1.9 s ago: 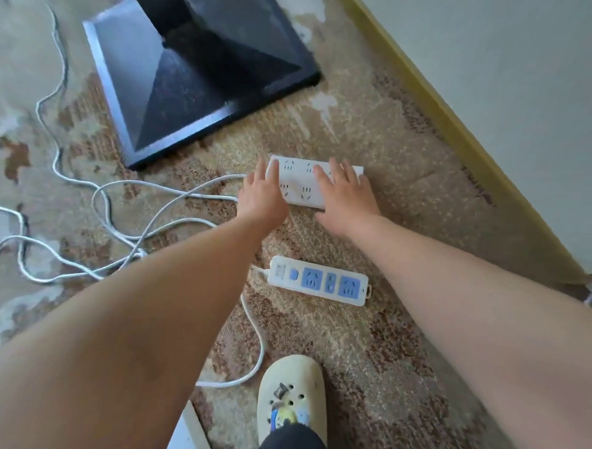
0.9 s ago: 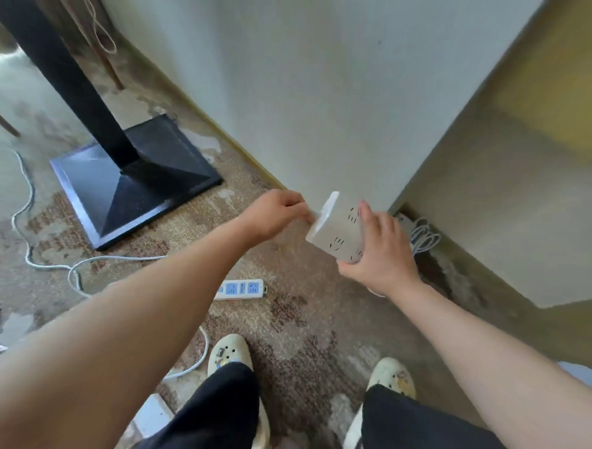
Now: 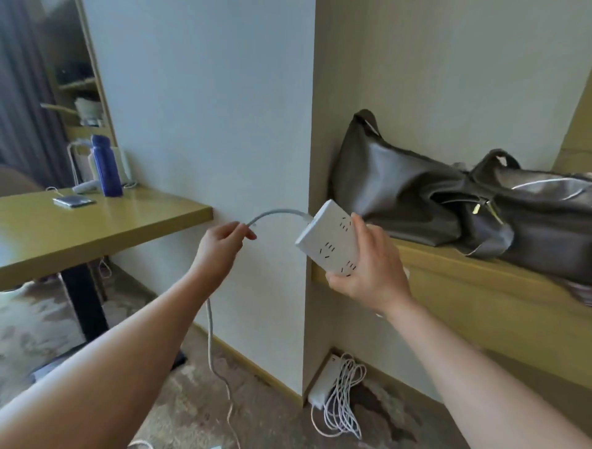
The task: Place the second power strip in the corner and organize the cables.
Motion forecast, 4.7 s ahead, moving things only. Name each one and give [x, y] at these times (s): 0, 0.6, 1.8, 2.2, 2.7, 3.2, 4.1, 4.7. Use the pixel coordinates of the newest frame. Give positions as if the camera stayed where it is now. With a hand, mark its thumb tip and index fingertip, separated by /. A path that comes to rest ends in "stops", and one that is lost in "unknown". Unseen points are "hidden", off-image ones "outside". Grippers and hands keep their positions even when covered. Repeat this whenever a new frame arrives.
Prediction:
wide white power strip with cord: [350, 255] [365, 397] [375, 404] [362, 390] stops
left hand: [247, 226]/[255, 241] [276, 390]/[274, 400] [331, 448]/outside outside outside outside [289, 411]/[293, 422] [337, 411]/[337, 427]
right hand: [328, 274]/[354, 215] [363, 430]/[354, 381] [368, 426]/[388, 412] [363, 412]/[369, 397] [350, 436]/[352, 432] [343, 444]/[346, 438] [342, 390]/[337, 402] [343, 399]/[340, 405]

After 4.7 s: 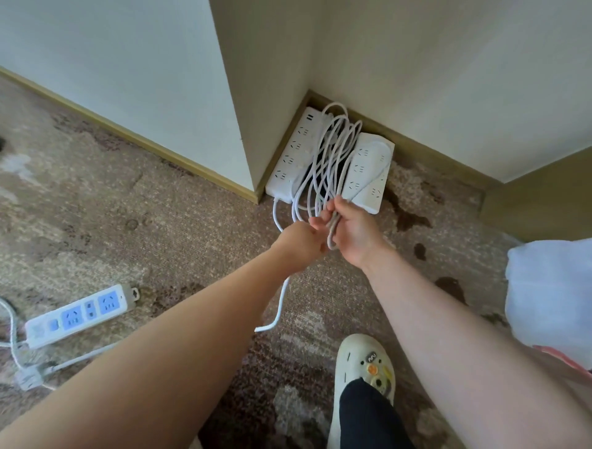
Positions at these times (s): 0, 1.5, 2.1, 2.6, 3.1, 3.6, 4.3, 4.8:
wide white power strip with cord: [368, 172] [368, 172] [368, 172] [368, 172] [368, 172] [368, 172] [374, 174] [378, 182]
left hand: [325, 223]/[324, 248] [323, 197]/[310, 208] [269, 239]/[273, 252] [321, 186]/[327, 196] [342, 195]/[328, 199] [356, 177]/[346, 175] [346, 165]/[337, 171] [343, 213]/[332, 160]
right hand: [335, 197]/[331, 211] [334, 200]/[329, 231] [363, 198]/[355, 221] [321, 226]/[342, 246] [326, 208]/[330, 234] [326, 225]/[331, 233] [367, 196]/[374, 188] [354, 200]/[386, 176]

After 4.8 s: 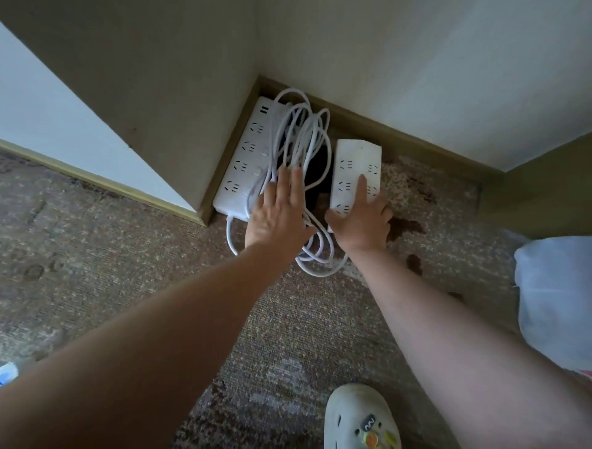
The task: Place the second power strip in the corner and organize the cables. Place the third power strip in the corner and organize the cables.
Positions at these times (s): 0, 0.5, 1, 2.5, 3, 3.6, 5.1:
wide white power strip with cord: [355, 185] [366, 178] [356, 178] hidden hidden hidden [355, 176]
white power strip with blue sockets and cord: [7, 372] [7, 372] [7, 372] outside hidden hidden [361, 213]
left hand: [316, 228]/[293, 163] [303, 190]/[301, 151] [300, 214]/[296, 178] outside unknown
right hand: [328, 209]/[364, 176] [336, 207]/[363, 180] [342, 225]/[345, 195] outside unknown

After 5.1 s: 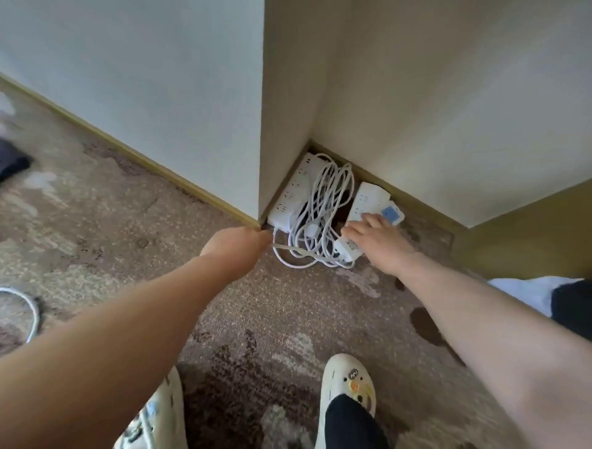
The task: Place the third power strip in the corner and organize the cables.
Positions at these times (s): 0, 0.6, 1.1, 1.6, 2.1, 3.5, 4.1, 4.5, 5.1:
white power strip with blue sockets and cord: [369, 231] [401, 258] [402, 239] [405, 234] stops
left hand: [255, 242]/[268, 242] [323, 288]/[327, 300] [323, 286]/[328, 292] [324, 270]/[327, 274] [282, 275]/[288, 285] [306, 271]/[307, 280] [311, 286]/[305, 294] [260, 268]/[254, 278] [324, 230]/[315, 238]
right hand: [376, 244]/[343, 223] [380, 281]/[374, 254] [377, 255]/[392, 231] [350, 286]/[346, 266] [345, 247]/[344, 250] [357, 220]/[347, 231] [368, 216]/[360, 230] [363, 222]/[360, 235] [337, 239]/[329, 250]

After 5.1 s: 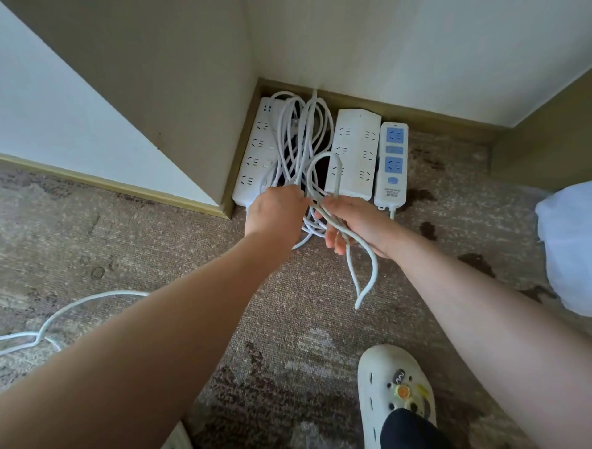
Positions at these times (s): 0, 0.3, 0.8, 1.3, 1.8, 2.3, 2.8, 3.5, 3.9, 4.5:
left hand: [300, 193]/[291, 209] [310, 192]/[307, 165] [310, 198]/[304, 184] [317, 205]/[304, 210] [309, 203]/[304, 202] [284, 194]/[296, 204] [333, 210]/[341, 225] [253, 251]/[255, 260] [318, 209]/[309, 226] [303, 220]/[294, 233]
right hand: [319, 201]/[314, 219] [324, 212]/[325, 229] [322, 211]/[341, 217] [337, 209]/[352, 208] [338, 196]/[355, 201] [360, 158]/[355, 183] [364, 163]/[355, 185] [388, 146]/[379, 164] [329, 196]/[338, 214] [352, 172]/[347, 192]

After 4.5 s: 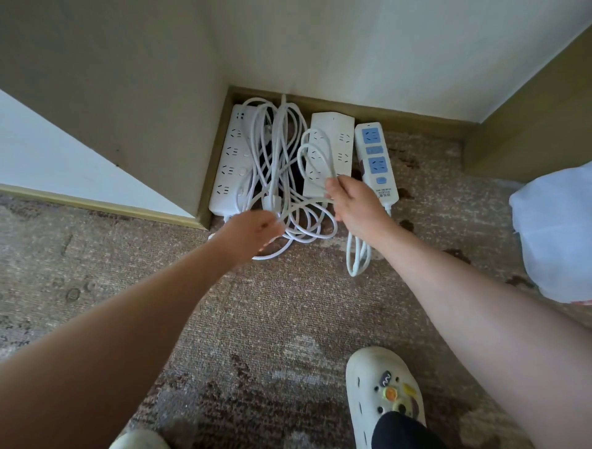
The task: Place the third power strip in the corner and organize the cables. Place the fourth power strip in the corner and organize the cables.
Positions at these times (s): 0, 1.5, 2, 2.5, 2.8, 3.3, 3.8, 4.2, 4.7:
white power strip with blue sockets and cord: [376, 165] [376, 165] [391, 169] [407, 181] [406, 182] [406, 176] [405, 170] [401, 172] hidden
left hand: [280, 227]/[272, 241] [368, 199]/[362, 217] [358, 197]/[356, 209] [362, 196]/[352, 152] [352, 195]/[366, 170] [357, 220]/[353, 181] [365, 214]/[365, 181] [301, 246]/[301, 219] outside
right hand: [325, 176]/[323, 196] [356, 185]/[341, 178] [376, 194]/[390, 161] [394, 214]/[408, 186] [396, 217]/[405, 193] [399, 213]/[395, 190] [401, 212]/[393, 182] [353, 215]/[339, 210] outside

